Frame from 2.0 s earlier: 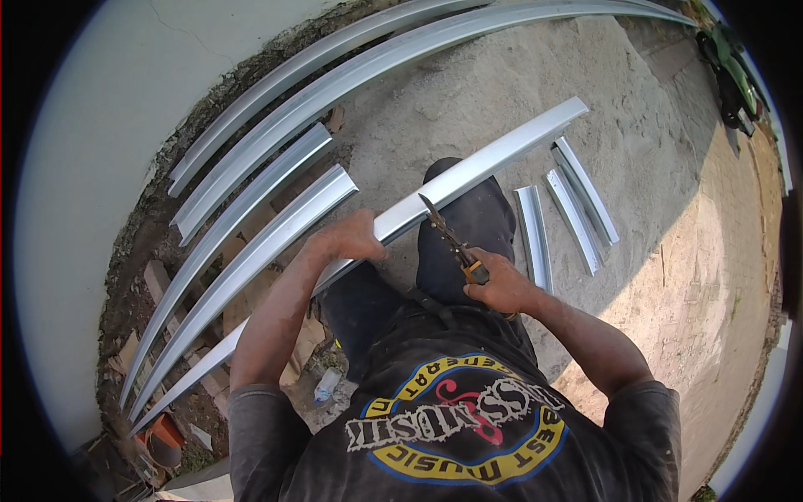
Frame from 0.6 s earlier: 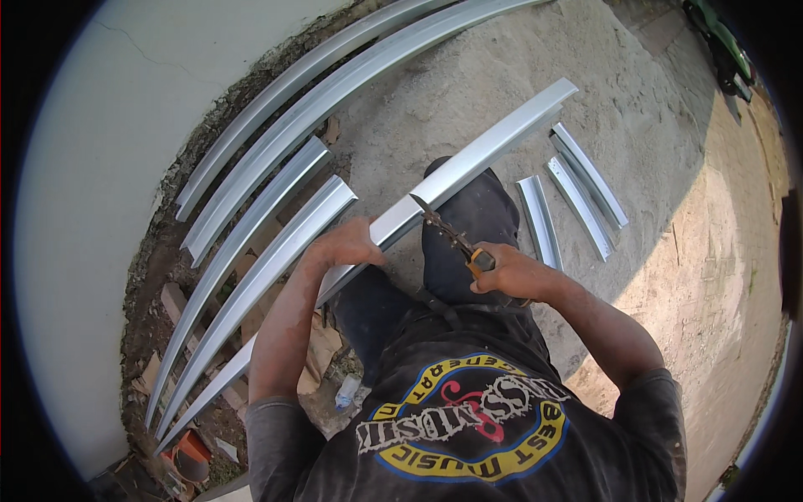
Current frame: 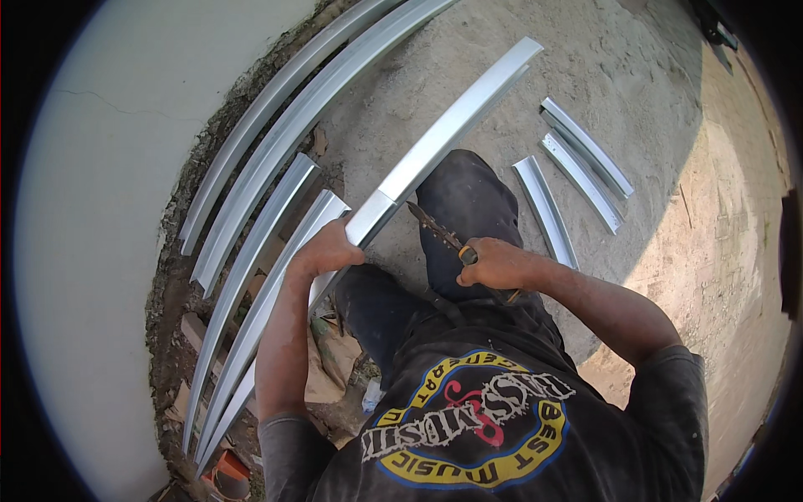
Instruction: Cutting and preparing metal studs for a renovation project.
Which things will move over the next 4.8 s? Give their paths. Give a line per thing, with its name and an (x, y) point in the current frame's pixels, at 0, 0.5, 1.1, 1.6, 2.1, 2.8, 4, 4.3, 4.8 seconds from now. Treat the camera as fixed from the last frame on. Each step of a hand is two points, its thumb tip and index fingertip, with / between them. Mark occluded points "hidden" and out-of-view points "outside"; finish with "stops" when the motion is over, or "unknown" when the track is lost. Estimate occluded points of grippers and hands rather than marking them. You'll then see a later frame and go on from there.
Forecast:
long silver metal stud: (351, 236) (357, 236) (362, 238) (361, 239) (356, 235) (310, 291) (330, 315) (291, 357) (342, 312)
yellow-handled tin snips: (454, 243) (444, 242) (450, 242) (450, 243) (445, 247) (544, 275) stops
left hand: (357, 258)/(355, 229) (358, 259)/(356, 223) (361, 261)/(360, 233) (364, 264)/(360, 241) (358, 264)/(356, 240) (366, 250)/(351, 197) (390, 271)/(376, 238) (394, 260)/(384, 232) (393, 277)/(377, 240)
right hand: (462, 279)/(473, 266) (452, 276)/(463, 259) (463, 274)/(469, 259) (456, 271)/(461, 262) (459, 276)/(462, 264) (547, 178)/(552, 159) (390, 75)/(384, 46) (336, 306)/(296, 284) (521, 54)/(509, 45)

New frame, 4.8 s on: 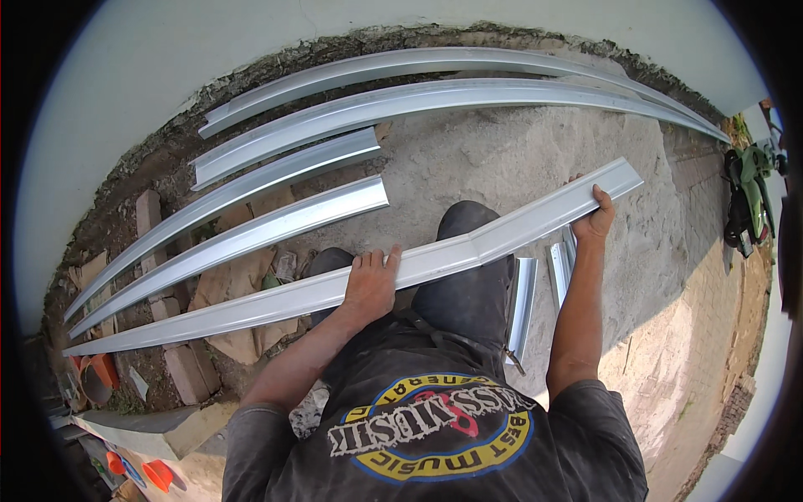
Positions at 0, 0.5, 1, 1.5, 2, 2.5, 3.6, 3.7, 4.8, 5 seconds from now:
long silver metal stud: (324, 291) (340, 275) (289, 290) (354, 274) (293, 291) (363, 267) (375, 271) (381, 268) (357, 271) (355, 270)
left hand: (382, 286)/(390, 246) (335, 283)/(344, 240) (339, 282)/(344, 255) (343, 286)/(346, 251) (343, 282)/(350, 251) unknown
right hand: (593, 180)/(585, 166) (633, 145)/(625, 130) (387, 257)/(367, 212) (619, 161)/(611, 155) (398, 245)/(365, 193) (619, 166)/(617, 162) (584, 145)/(582, 139) (563, 123)/(564, 116) (529, 282)/(554, 267) (524, 293)/(552, 279)

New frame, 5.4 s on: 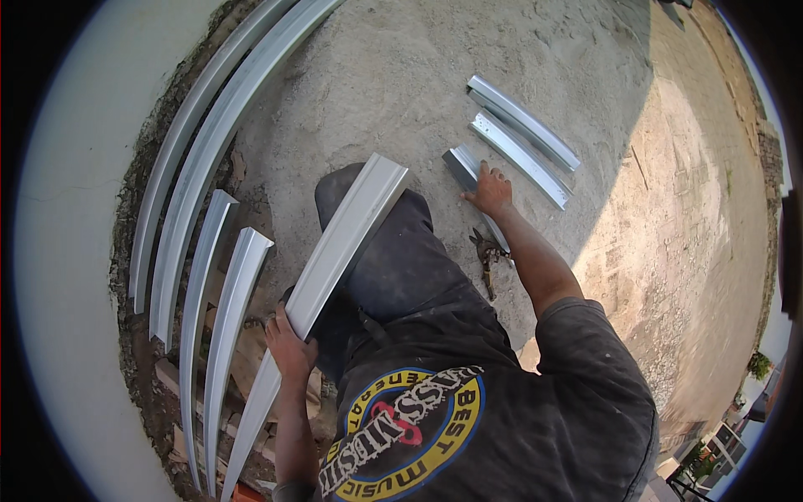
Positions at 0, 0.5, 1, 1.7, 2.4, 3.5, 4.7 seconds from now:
short silver metal channel: (489, 220) (489, 220) (489, 220) (489, 220) (489, 199) (484, 195) (499, 125)
short silver metal stud piece: (479, 183) (488, 171) (514, 158) (539, 161) stops
right hand: (463, 197)/(485, 165) (467, 188)/(490, 151) (492, 175)/(509, 140) (491, 187)/(507, 167) (510, 264)/(524, 254) (495, 239)/(510, 223) (532, 167)/(551, 126)

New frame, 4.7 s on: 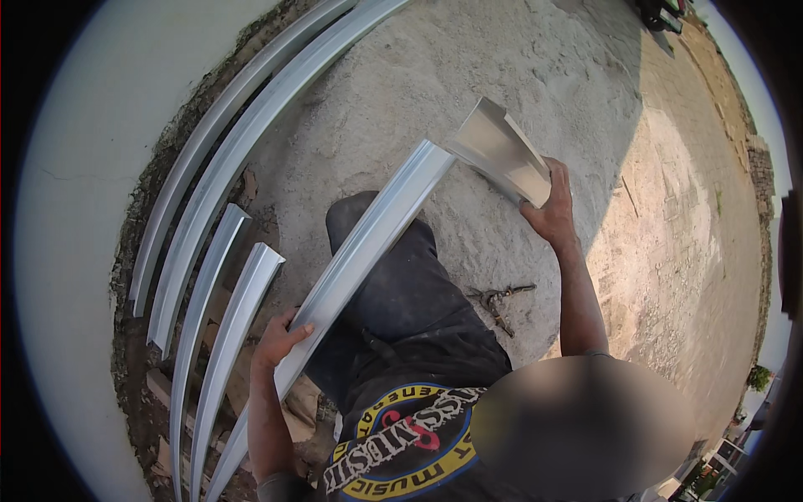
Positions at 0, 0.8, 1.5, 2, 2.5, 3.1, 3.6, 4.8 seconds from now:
long silver metal stud: (317, 314) (307, 320) (314, 316) (310, 326) (316, 327) (305, 329) (300, 344) (313, 313)
short silver metal channel: (502, 153) (368, 252) (376, 213) (377, 212) (381, 221) (373, 233) (360, 243) (446, 79)
left hand: (312, 328)/(306, 315) (321, 306)/(317, 289) (311, 288)/(313, 280) (316, 276)/(316, 268) (324, 276)/(323, 265) (332, 267)/(328, 262) (309, 296)/(315, 288) (307, 301)/(308, 295)
right hand: (528, 195)/(544, 157) (398, 244)/(356, 229) (439, 120)/(423, 139) (444, 117)/(425, 135) (444, 116)/(435, 135) (408, 242)/(355, 205) (411, 233)/(359, 199) (474, 133)/(495, 87)

